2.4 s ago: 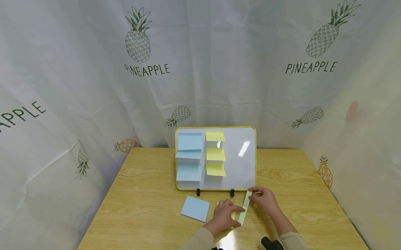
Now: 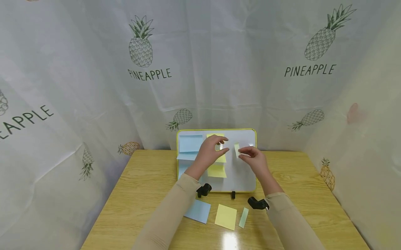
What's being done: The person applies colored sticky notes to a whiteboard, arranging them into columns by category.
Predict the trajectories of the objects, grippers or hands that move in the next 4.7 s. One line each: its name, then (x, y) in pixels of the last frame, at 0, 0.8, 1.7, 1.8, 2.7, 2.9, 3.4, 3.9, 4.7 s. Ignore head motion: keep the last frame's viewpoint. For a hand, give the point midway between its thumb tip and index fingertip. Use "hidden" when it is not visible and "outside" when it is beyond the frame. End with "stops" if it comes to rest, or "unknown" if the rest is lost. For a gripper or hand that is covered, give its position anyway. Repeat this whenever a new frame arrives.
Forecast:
narrow light green sticky note: (237, 151) (233, 142) stops
left hand: (230, 146) (228, 140) (232, 140) (232, 139) (231, 137) (231, 137) (233, 137) (239, 140) (244, 164)
right hand: (242, 154) (236, 146) (236, 145) (236, 145) (235, 146) (235, 147) (238, 150) (248, 159) (254, 175)

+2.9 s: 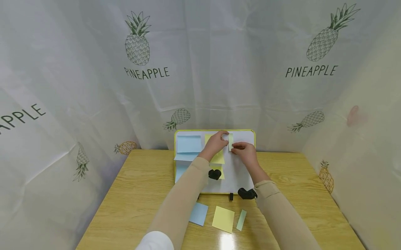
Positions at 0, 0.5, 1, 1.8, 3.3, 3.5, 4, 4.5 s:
left hand: (230, 138) (232, 138) (238, 142) (243, 166) (239, 221) (238, 223) (239, 226) (242, 226)
right hand: (234, 148) (237, 151) (247, 161) (253, 177) (244, 222) (243, 224) (243, 224) (244, 219)

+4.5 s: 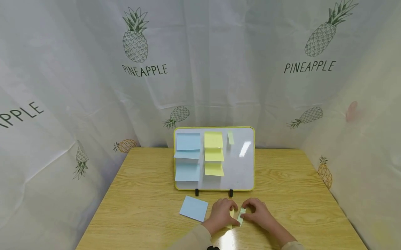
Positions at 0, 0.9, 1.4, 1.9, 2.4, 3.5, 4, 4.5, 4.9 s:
narrow light green sticky note: (242, 214) (244, 208) (246, 205) (246, 204) (246, 203) (247, 199) (248, 198) (251, 191) (252, 186)
left hand: (242, 222) (244, 222) (245, 220) (245, 220) (245, 220) (245, 218) (245, 218) (244, 219) (244, 210)
right hand: (243, 215) (248, 212) (251, 210) (249, 206) (248, 203) (250, 196) (251, 195) (255, 190) (256, 185)

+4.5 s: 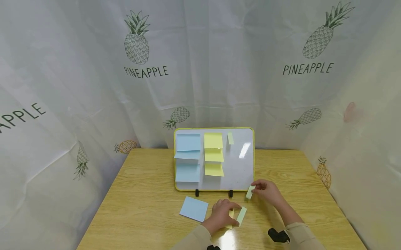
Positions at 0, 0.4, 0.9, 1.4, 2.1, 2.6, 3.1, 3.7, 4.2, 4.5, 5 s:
narrow light green sticky note: (250, 192) (251, 187) (248, 179) (242, 172) (234, 158) (232, 156) stops
left hand: (243, 220) (243, 211) (243, 195) (235, 172) (228, 159) (230, 157) (231, 156) (230, 154) (231, 155) (232, 156) (235, 157)
right hand: (254, 191) (256, 186) (255, 178) (248, 172) (239, 164) (236, 162) (235, 163) (234, 164) (235, 171) (241, 178) (247, 188)

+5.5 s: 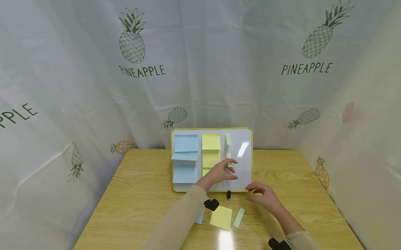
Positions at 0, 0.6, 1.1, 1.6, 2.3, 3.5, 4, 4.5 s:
narrow light green sticky note: hidden hidden hidden hidden hidden (241, 216) (244, 209) (244, 208)
left hand: (240, 172) (239, 194) (238, 212) (236, 220) (238, 225) (241, 225) stops
right hand: (248, 195) (247, 207) (244, 216) (241, 222) (241, 221) (243, 214) (248, 212) (247, 211)

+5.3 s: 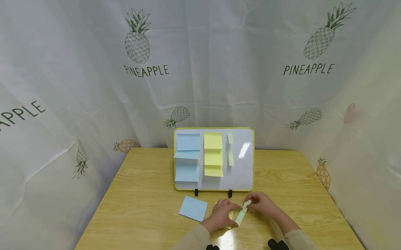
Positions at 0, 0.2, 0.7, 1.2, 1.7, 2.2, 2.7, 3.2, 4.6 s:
narrow light green sticky note: (246, 205) (246, 205) (247, 203) (248, 201) (250, 199) (253, 195) (250, 189) (240, 182) (231, 177)
left hand: (243, 222) (243, 221) (243, 221) (243, 221) (243, 221) (243, 221) (241, 216) (239, 194) (231, 176)
right hand: (248, 208) (248, 206) (249, 202) (251, 199) (253, 198) (257, 194) (257, 189) (249, 184) (235, 184)

